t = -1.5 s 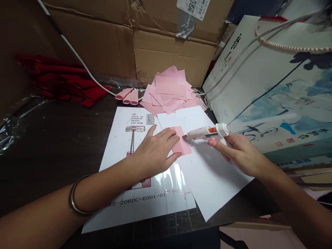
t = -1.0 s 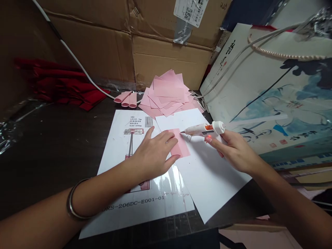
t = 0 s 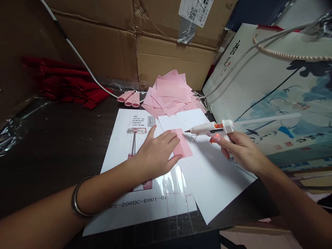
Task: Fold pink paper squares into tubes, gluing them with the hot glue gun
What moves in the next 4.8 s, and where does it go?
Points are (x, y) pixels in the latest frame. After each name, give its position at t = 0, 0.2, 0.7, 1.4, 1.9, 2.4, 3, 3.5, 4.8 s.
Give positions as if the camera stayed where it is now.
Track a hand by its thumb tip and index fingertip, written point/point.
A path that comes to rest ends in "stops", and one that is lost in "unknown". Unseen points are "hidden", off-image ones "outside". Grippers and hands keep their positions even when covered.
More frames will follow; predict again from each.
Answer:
white hot glue gun: (216, 129) (215, 129) (208, 128) (214, 125) (208, 122) stops
left hand: (182, 155)/(180, 144) (182, 155)/(179, 144) (182, 154)/(180, 144) (181, 154)/(178, 144) (182, 154)/(178, 143) (182, 154)/(179, 143) (181, 154)/(179, 142) (181, 155)/(177, 139) (173, 149)/(172, 139)
right hand: (213, 137)/(226, 154) (213, 134)/(220, 150) (206, 137)/(222, 152) (209, 133)/(222, 149) (205, 140)/(210, 133) (195, 132)/(187, 138) (189, 139)/(185, 143) (189, 143)/(178, 135) (182, 150)/(174, 140)

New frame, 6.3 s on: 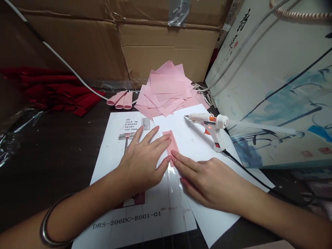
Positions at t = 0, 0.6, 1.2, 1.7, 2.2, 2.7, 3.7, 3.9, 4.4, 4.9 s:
folded pink paper piece: (172, 147) (172, 147) (173, 148) (170, 144) (167, 153) (166, 156) (169, 148) (169, 145) (178, 144) (176, 142)
left hand: (168, 156)/(172, 141) (168, 155)/(172, 139) (167, 153)/(171, 138) (164, 133)/(161, 127) (169, 140)/(171, 142) (167, 137)/(171, 144) (172, 147)/(172, 147) (169, 149)/(173, 145) (175, 152)/(174, 153) (169, 142)/(169, 148)
right hand: (184, 180)/(171, 159) (181, 183)/(171, 161) (181, 153)/(182, 150) (177, 151)/(180, 154) (166, 176)/(169, 177) (164, 179)/(170, 180) (168, 167)/(167, 161) (173, 153)/(173, 140) (192, 133)/(193, 138) (191, 133)/(191, 140)

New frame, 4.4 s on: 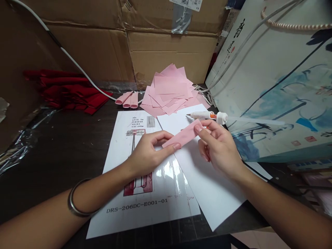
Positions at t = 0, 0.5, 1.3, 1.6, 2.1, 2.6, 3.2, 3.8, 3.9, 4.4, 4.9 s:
white hot glue gun: (212, 117) (212, 117) (212, 117) (212, 117) (211, 119) (209, 129) (202, 135) (200, 133) (200, 133) (198, 131) (191, 130)
folded pink paper piece: (183, 136) (181, 134) (171, 140) (171, 141) (170, 139) (167, 136) (168, 140) stops
left hand: (180, 143)/(179, 145) (174, 134)/(175, 140) (177, 148)/(175, 136) (174, 146)/(177, 138) (168, 142)/(174, 136) (170, 139)/(172, 133) (164, 139)/(166, 141) stops
right hand: (195, 126)/(196, 131) (194, 126)/(194, 133) (178, 140)/(178, 134) (217, 157)/(222, 133) (203, 125)/(203, 128) (204, 139)/(214, 151) (200, 143)/(202, 150) (198, 142)/(201, 148) (197, 142)/(201, 148) (197, 140)/(199, 144) (193, 138)/(202, 146)

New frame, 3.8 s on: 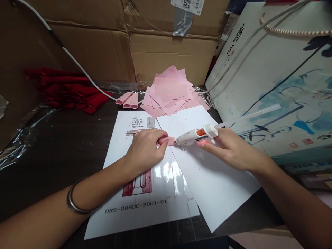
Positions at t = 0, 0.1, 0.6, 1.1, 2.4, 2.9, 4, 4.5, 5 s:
white hot glue gun: (200, 134) (200, 134) (198, 132) (191, 131) (210, 119) stops
folded pink paper piece: (165, 141) (166, 141) (166, 141) (167, 140) (169, 140) (174, 139) (189, 156) stops
left hand: (165, 140)/(168, 142) (165, 140)/(168, 143) (166, 140)/(168, 141) (165, 140)/(167, 141) (163, 144)/(174, 138) (168, 141)/(180, 135) (182, 157)/(195, 157) stops
right hand: (198, 143)/(201, 149) (197, 143)/(201, 149) (197, 141)/(199, 145) (193, 139)/(202, 147) (205, 123)/(200, 123) (205, 149)/(209, 140) (196, 158)/(191, 153) (198, 158)/(191, 156) (197, 159)/(193, 158)

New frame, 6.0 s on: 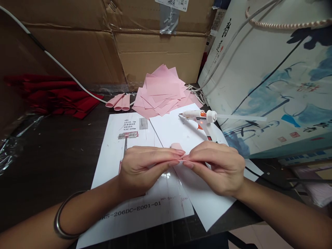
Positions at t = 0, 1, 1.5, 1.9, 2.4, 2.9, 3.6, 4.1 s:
folded pink paper piece: (178, 152) (179, 137) (180, 139) (184, 145) (181, 143) (179, 145) (176, 142) (177, 140)
left hand: (176, 163)/(186, 163) (173, 155)/(171, 165) (175, 159)/(172, 172) (179, 158)/(176, 172) (171, 144)/(173, 151) (170, 141)/(169, 146) (162, 134)/(167, 147) (170, 142)/(167, 145)
right hand: (187, 162)/(185, 165) (178, 157)/(178, 162) (176, 162)/(178, 168) (180, 150)/(183, 158) (185, 142)/(186, 145) (187, 140)/(184, 144) (191, 138)/(185, 139) (191, 136)/(186, 139)

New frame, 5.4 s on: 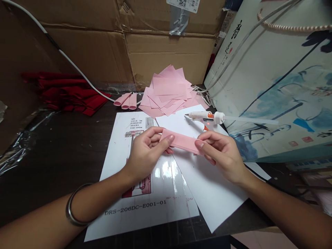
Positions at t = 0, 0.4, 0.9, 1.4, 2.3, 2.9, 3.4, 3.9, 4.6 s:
folded pink paper piece: (182, 142) (182, 143) (179, 149) (179, 144) (183, 175) (183, 189) (180, 161) (181, 143) (123, 95)
left hand: (171, 135)/(170, 136) (175, 138)/(173, 140) (170, 134)/(170, 139) (174, 143)/(176, 141) (180, 162)/(186, 167) (182, 156)/(180, 165) (188, 158)/(187, 154) (175, 143)/(174, 154) (123, 90)/(129, 93)
right hand: (196, 142)/(198, 148) (190, 146)/(187, 148) (186, 152)/(186, 157) (185, 155)/(183, 147) (194, 166)/(191, 172) (191, 160)/(197, 171) (195, 147)/(195, 156) (201, 136)/(197, 136) (190, 150)/(185, 144)

